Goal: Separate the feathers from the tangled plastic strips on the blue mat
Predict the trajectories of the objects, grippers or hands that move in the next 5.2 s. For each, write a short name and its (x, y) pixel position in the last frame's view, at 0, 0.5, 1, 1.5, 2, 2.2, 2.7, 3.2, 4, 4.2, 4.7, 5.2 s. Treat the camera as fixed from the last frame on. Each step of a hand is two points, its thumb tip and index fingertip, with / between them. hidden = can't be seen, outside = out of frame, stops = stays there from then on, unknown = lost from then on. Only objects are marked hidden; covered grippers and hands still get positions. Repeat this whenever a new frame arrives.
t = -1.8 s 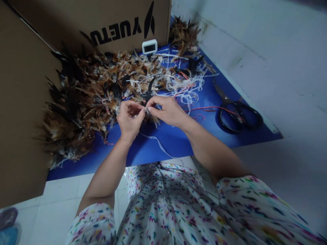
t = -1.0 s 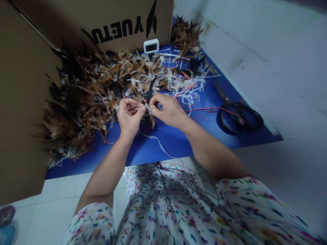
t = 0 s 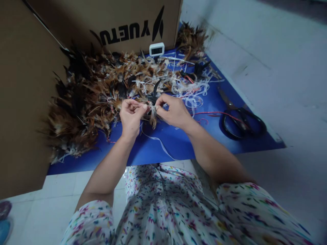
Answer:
small brown feather: (153, 116) (159, 120) (143, 104) (49, 110) hidden hidden hidden hidden hidden hidden hidden hidden
bunch of long black feathers: hidden hidden hidden (155, 110) (155, 110) (155, 110) (157, 105) (152, 75) (126, 79) (127, 78) (129, 77) (133, 76)
left hand: (149, 105)/(135, 104) (158, 111)/(151, 111) (131, 95)/(130, 101) (47, 117)/(42, 119) (71, 135)/(72, 133) (115, 126)/(116, 122) (155, 117)/(156, 114) (150, 108)/(152, 110) (143, 101)/(141, 107) stops
right hand: (158, 108)/(157, 109) (154, 111)/(155, 112) (158, 104)/(159, 103) (157, 106)/(157, 105) (166, 98)/(165, 96) (173, 89)/(174, 86) (161, 105)/(161, 105) (160, 101)/(161, 97) (160, 107)/(158, 107) (166, 111)/(164, 112) (168, 118)/(169, 117) (170, 113)/(169, 117)

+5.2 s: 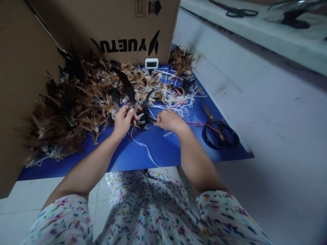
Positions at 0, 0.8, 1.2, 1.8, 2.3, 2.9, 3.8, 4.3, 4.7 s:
bunch of long black feathers: (127, 84) (128, 84) (126, 83) (125, 82) (124, 82) (123, 82) (123, 84) (140, 84) (146, 86)
slender black feather: hidden hidden hidden hidden hidden (152, 107) (164, 86) (162, 94) (162, 93)
left hand: (136, 108)/(133, 111) (137, 109)/(134, 112) (135, 108)/(132, 110) (134, 106)/(131, 110) (134, 106)/(130, 109) (133, 106)/(130, 109) (134, 106)/(131, 110) (143, 113)/(137, 116) (143, 116)/(139, 115)
right hand: (160, 121)/(159, 124) (161, 119)/(157, 120) (162, 118)/(155, 119) (163, 114)/(154, 111) (162, 112)/(154, 111) (159, 102)/(154, 107) (155, 101)/(159, 100) (148, 104)/(153, 104) (147, 105)/(152, 106)

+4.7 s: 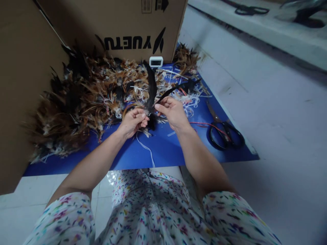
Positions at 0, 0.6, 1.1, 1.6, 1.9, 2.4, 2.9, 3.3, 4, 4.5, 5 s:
bunch of long black feathers: (152, 84) (147, 85) (148, 85) (146, 86) (146, 87) (145, 88) (141, 85) (126, 82) (128, 83) (128, 83) (134, 83)
slender black feather: (169, 92) (168, 93) (170, 94) (171, 94) (171, 95) (171, 95) (157, 84) (136, 65) (140, 70) (141, 70) (149, 76)
broad glossy black feather: hidden hidden hidden hidden hidden hidden hidden (145, 113) (146, 113) (153, 103) (154, 97)
left hand: (149, 115)/(144, 114) (149, 115)/(145, 117) (150, 116)/(144, 118) (150, 116)/(144, 118) (150, 117)/(145, 119) (151, 118)/(147, 120) (146, 111)/(143, 114) (134, 101)/(132, 105) (136, 102)/(133, 107) (135, 103)/(134, 108) (140, 105)/(138, 109)
right hand: (153, 104)/(158, 104) (151, 106)/(158, 105) (151, 108)/(154, 106) (150, 108)/(154, 107) (150, 110)/(154, 108) (150, 110)/(154, 108) (151, 107)/(153, 106) (151, 116)/(151, 118) (152, 119)/(151, 120) (155, 111)/(157, 114) (154, 107)/(157, 101)

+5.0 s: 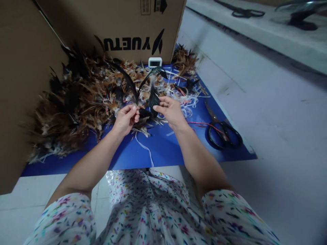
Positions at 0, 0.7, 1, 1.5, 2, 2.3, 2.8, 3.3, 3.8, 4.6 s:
bunch of long black feathers: (133, 83) (127, 80) (124, 81) (135, 85) (138, 85) (139, 85) (140, 85) (141, 85) (143, 84) (144, 85)
slender black feather: (148, 76) (142, 70) (134, 66) (148, 78) (152, 82) (157, 83) (160, 84) (161, 84) (163, 85) (165, 86)
broad glossy black feather: (153, 97) (144, 110) (144, 109) (153, 125) (170, 102) (171, 100) (171, 99) (169, 100) (168, 100) (167, 100)
left hand: (139, 105)/(137, 109) (134, 100)/(130, 105) (132, 101)/(130, 104) (141, 107)/(139, 110) (144, 108)/(141, 112) (144, 109)/(141, 113) stops
right hand: (153, 107)/(156, 101) (152, 114)/(152, 115) (151, 107)/(151, 111) (143, 118)/(138, 117) (151, 103)/(150, 105) (151, 101)/(152, 105) (150, 102)/(153, 109) (150, 104)/(152, 111) stops

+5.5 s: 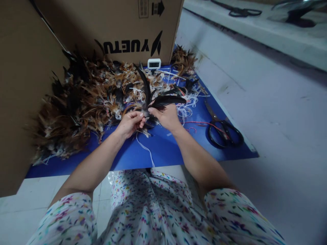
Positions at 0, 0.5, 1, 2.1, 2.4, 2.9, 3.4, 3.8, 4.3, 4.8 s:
bunch of long black feathers: (147, 88) (150, 92) (151, 93) (122, 76) (123, 75) (125, 75) (126, 76) (127, 76) (142, 80) (151, 87)
long narrow black feather: hidden hidden hidden (144, 114) (144, 114) (144, 114) (145, 112) (143, 104) (177, 82) (178, 86)
left hand: (147, 114)/(143, 118) (149, 116)/(145, 120) (149, 118)/(147, 120) (132, 101)/(130, 105) (133, 103)/(132, 106) (133, 103)/(132, 106) (134, 103)/(132, 107) (134, 103)/(133, 107) (144, 109)/(141, 113) (148, 116)/(146, 118)
right hand: (147, 107)/(149, 109) (146, 108)/(151, 110) (146, 110)/(151, 108) (152, 118)/(153, 115) (156, 116)/(154, 116) (155, 116)/(153, 114) (158, 114)/(153, 112) (156, 111)/(155, 111) (154, 101)/(158, 101) (152, 102)/(156, 101)

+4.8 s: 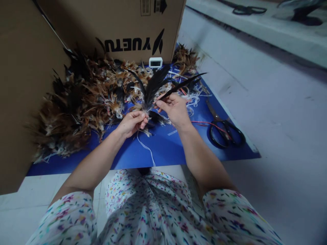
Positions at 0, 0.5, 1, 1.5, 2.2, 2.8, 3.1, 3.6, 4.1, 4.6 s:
bunch of long black feathers: (152, 86) (155, 87) (156, 90) (153, 88) (161, 88) (160, 90) (134, 76) (131, 76) (141, 80) (150, 87)
long narrow black feather: (180, 85) (177, 87) (176, 87) (165, 84) hidden hidden hidden hidden hidden hidden
long curved black feather: hidden hidden hidden hidden (154, 120) (154, 120) (154, 120) (149, 113) (158, 88) (205, 79)
left hand: (149, 115)/(147, 117) (149, 116)/(148, 119) (151, 117)/(149, 120) (150, 115)/(147, 119) (151, 116)/(148, 120) (152, 117)/(148, 122) (140, 104)/(140, 108) (138, 103)/(138, 107) (142, 107)/(141, 110) (139, 110)/(141, 115)
right hand: (154, 101)/(157, 99) (153, 104)/(155, 102) (151, 108)/(153, 107) (149, 108)/(154, 106) (147, 109)/(154, 115) (148, 109)/(153, 113) (157, 114)/(156, 115) (160, 115)/(159, 117) (156, 103)/(162, 105) (162, 94)/(165, 97)

